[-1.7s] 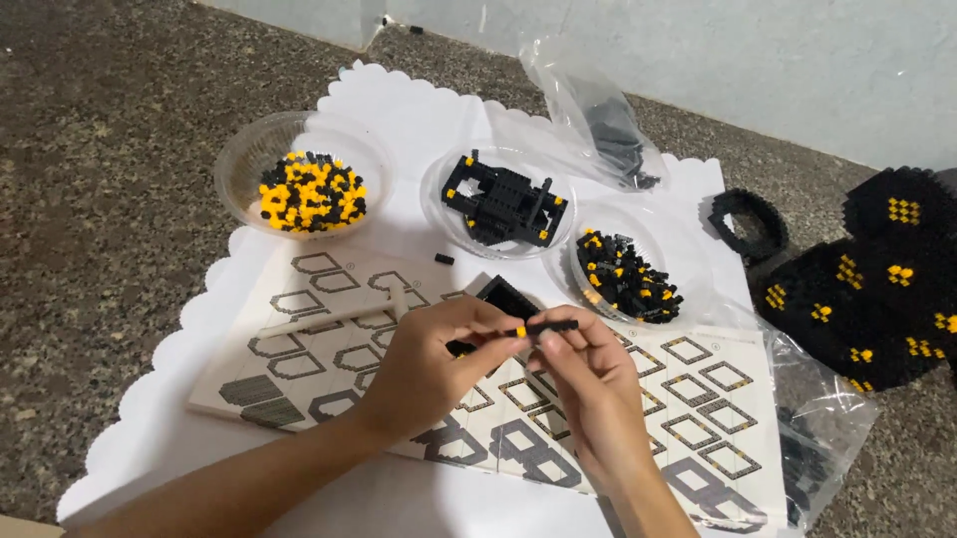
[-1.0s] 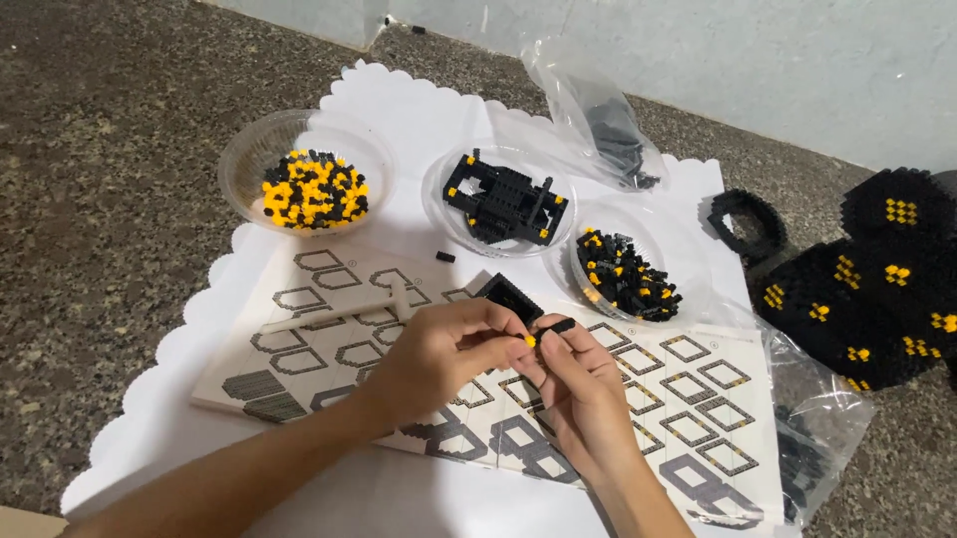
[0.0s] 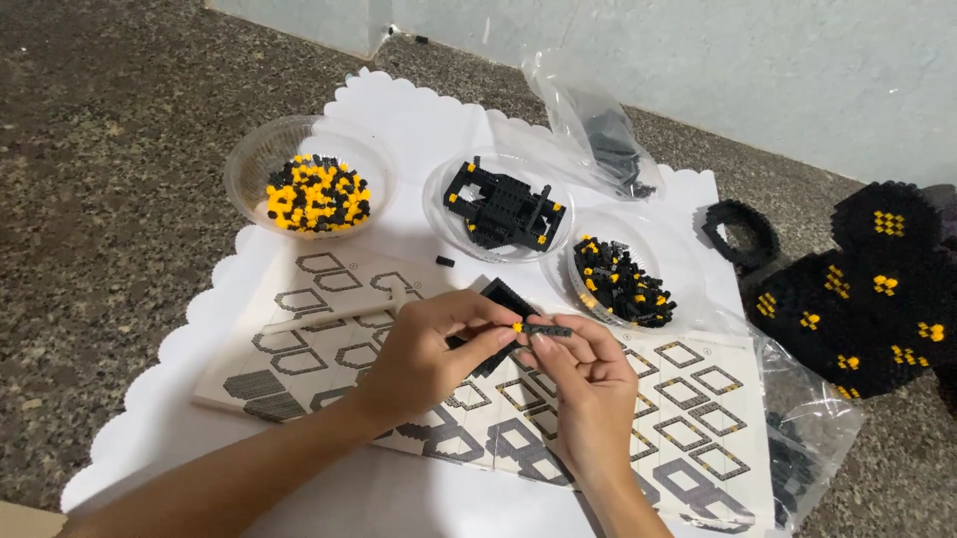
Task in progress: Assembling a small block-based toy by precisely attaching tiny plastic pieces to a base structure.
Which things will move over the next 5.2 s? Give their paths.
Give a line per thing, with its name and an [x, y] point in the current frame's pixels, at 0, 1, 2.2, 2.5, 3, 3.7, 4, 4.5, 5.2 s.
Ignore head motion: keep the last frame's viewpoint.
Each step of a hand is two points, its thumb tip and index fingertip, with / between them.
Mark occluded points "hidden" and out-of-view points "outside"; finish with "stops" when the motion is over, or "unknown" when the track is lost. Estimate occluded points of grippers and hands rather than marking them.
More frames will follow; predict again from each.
black brick strip with yellow ends: [544, 329] [542, 333] [544, 337] [545, 338] [541, 342] [544, 332] [549, 331] [523, 342] [591, 318]
left hand: [510, 335]/[513, 327] [504, 324]/[517, 314] [506, 325]/[515, 324] [506, 328]/[515, 327] [512, 332]/[511, 341] [515, 351]/[512, 342] [522, 354]/[528, 329] [516, 336]/[521, 335] [553, 332]/[557, 321]
right hand: [541, 344]/[552, 323] [534, 345]/[541, 327] [532, 347]/[541, 329] [533, 349]/[540, 329] [532, 354]/[539, 334] [533, 346]/[536, 327] [548, 346]/[542, 333] [529, 350]/[511, 354] [603, 336]/[590, 331]

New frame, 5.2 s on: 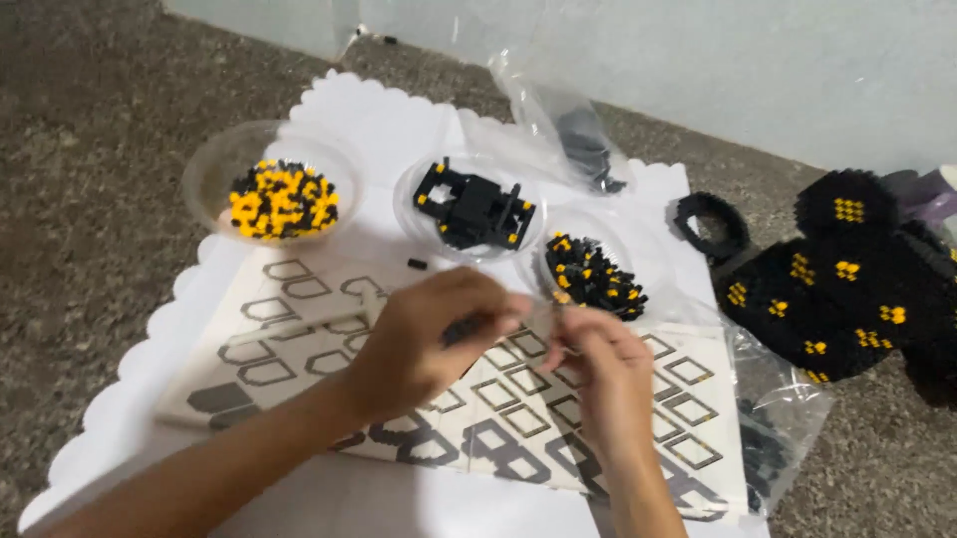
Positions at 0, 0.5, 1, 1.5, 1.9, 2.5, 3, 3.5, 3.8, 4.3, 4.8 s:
black brick strip with yellow ends: [559, 311] [655, 301] [595, 291] [498, 327] [489, 337] [488, 337] [486, 340] [481, 345] [483, 344] [452, 371] [420, 376]
small white plastic mallet: [311, 324] [311, 324] [311, 324] [311, 324] [311, 324] [311, 324] [311, 324] [311, 324] [311, 324] [311, 324] [342, 339]
tiny yellow brick: hidden hidden hidden [486, 298] [479, 329] [479, 331] hidden hidden hidden hidden hidden
left hand: [515, 327]/[517, 315] [561, 257]/[563, 264] [595, 262]/[552, 282] [473, 310]/[490, 291] [476, 328]/[488, 323] [475, 330]/[489, 328] [476, 334]/[485, 336] [470, 340]/[478, 336] [474, 340]/[482, 337] [435, 344]/[442, 311] [340, 340]/[350, 325]
right hand: [571, 328]/[559, 323] [666, 297]/[646, 288] [612, 301]/[592, 292] [509, 340]/[491, 321] [504, 350]/[494, 339] [501, 351]/[491, 341] [496, 355]/[489, 342] [493, 361]/[485, 349] [495, 363]/[495, 349] [469, 385]/[472, 376] [432, 387]/[432, 380]

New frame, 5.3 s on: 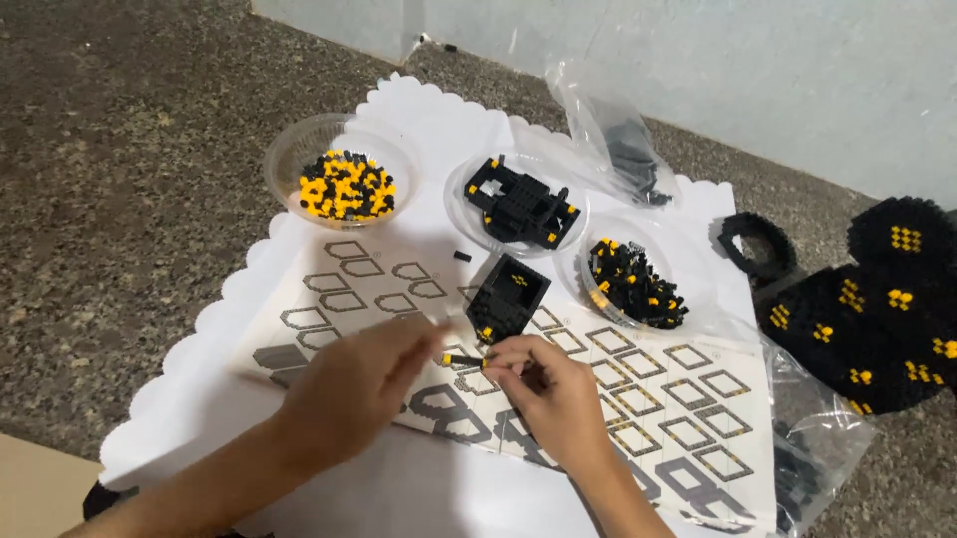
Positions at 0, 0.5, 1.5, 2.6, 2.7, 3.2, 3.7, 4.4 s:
black brick strip with yellow ends: [465, 360] [492, 351] [521, 324] [514, 318] [515, 318] [515, 317] [509, 306] [514, 320]
hollow black block assembly with yellow dots: [505, 299] [505, 299] [505, 299] [522, 309] stops
small white plastic mallet: [431, 335] [464, 354] [352, 314] stops
left hand: [432, 347]/[457, 328] [449, 369]/[472, 341] [513, 318]/[530, 317] [515, 321]/[520, 316] [517, 320]/[521, 313] [517, 321]/[521, 310] [512, 307]/[516, 301] [519, 319]/[520, 319]
right hand: [489, 374]/[492, 355] [510, 373]/[513, 339] [536, 336]/[546, 328] [492, 364]/[555, 283] [493, 364]/[555, 283] [494, 363]/[555, 280] stops

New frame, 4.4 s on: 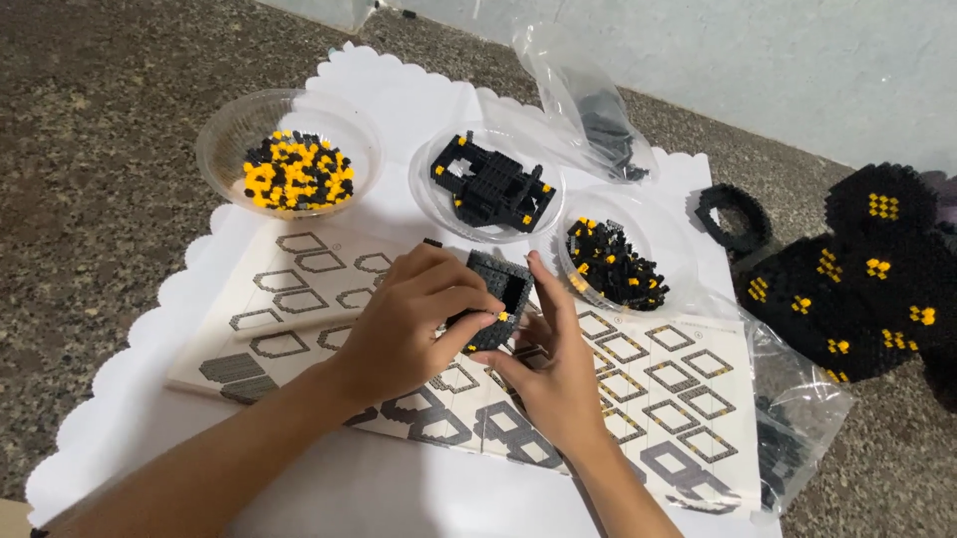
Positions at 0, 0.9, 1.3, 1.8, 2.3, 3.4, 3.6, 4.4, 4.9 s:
hollow black block assembly with yellow dots: [492, 303] [478, 308] [470, 311] [465, 311] [467, 315] [456, 312] [456, 314] [497, 323] [497, 333]
small white plastic mallet: [307, 324] [307, 324] [307, 324] [347, 317] [462, 324] [425, 291] [402, 296] [414, 323] [424, 327]
left hand: [493, 312]/[494, 312] [483, 311]/[484, 313] [482, 314]/[480, 314] [346, 330]/[338, 288] [448, 326]/[453, 324] [420, 291]/[438, 267] [391, 289]/[409, 277] [398, 327]/[434, 311] [408, 331]/[434, 310]
right hand: [475, 354]/[531, 261] [470, 358]/[520, 273] [485, 345]/[512, 281] [508, 335]/[511, 297] [500, 334]/[516, 286] [505, 341]/[501, 274] [497, 336]/[467, 282] [548, 348]/[521, 256] [535, 358]/[501, 301]

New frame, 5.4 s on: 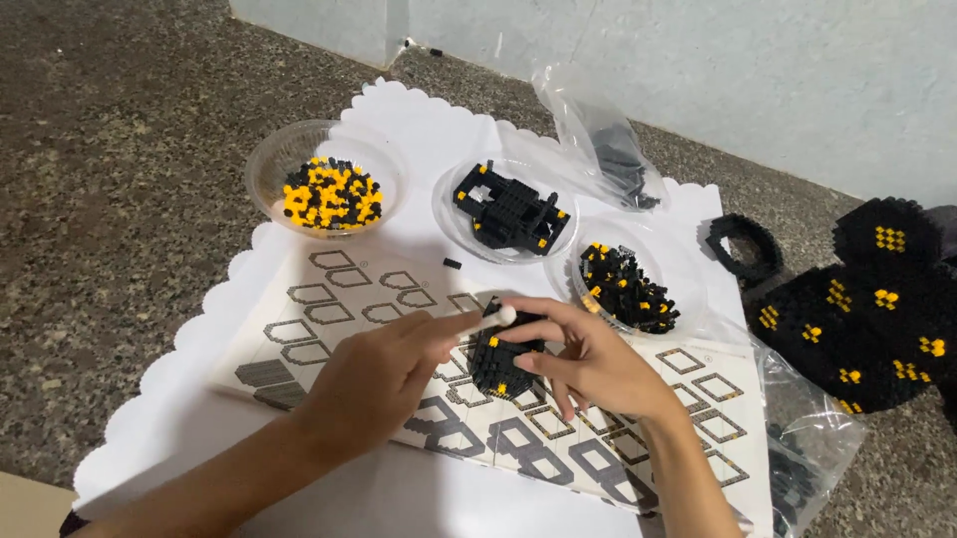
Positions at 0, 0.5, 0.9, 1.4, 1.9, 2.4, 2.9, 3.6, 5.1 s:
small white plastic mallet: [461, 332] [471, 333] [492, 333] [448, 311] [455, 320] [467, 337] [470, 338] [483, 340] [311, 338]
left hand: [440, 346]/[479, 310] [441, 349]/[484, 310] [461, 354]/[505, 315] [424, 315]/[457, 294] [442, 319]/[463, 306] [447, 340]/[473, 324] [443, 342]/[475, 319] [459, 348]/[490, 318] [483, 313]/[495, 317]
right hand: [520, 360]/[497, 302] [524, 359]/[504, 309] [551, 368]/[529, 301] [539, 372]/[525, 310] [516, 367]/[506, 311] [508, 361]/[509, 308] [506, 359]/[510, 307] [519, 378]/[504, 298] [544, 348]/[532, 305]

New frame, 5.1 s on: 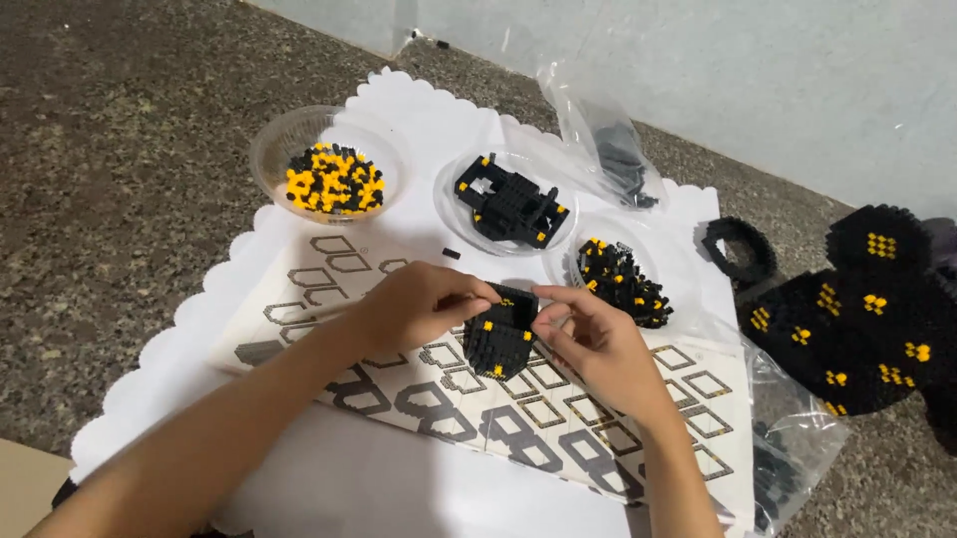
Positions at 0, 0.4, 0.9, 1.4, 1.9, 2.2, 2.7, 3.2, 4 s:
hollow black block assembly with yellow dots: [499, 332] [505, 334] [529, 346] stops
clear bowl of yellow and black bricks: [327, 167] [327, 167] [327, 167] [327, 167] [356, 168] [371, 173] stops
left hand: [482, 301]/[494, 306] [491, 317]/[495, 323] [476, 282]/[479, 286] [458, 244]/[464, 233] [390, 225]/[392, 228] [415, 232]/[419, 216] [405, 220]/[421, 200] [406, 213]/[422, 189] [449, 250]/[457, 231]
right hand: [541, 338]/[530, 295] [533, 351]/[524, 303] [558, 357]/[544, 323] [617, 284]/[624, 263] [611, 280]/[606, 275] [616, 290]/[607, 280] [623, 291]/[615, 267] [632, 282]/[638, 261] [615, 276]/[615, 251]

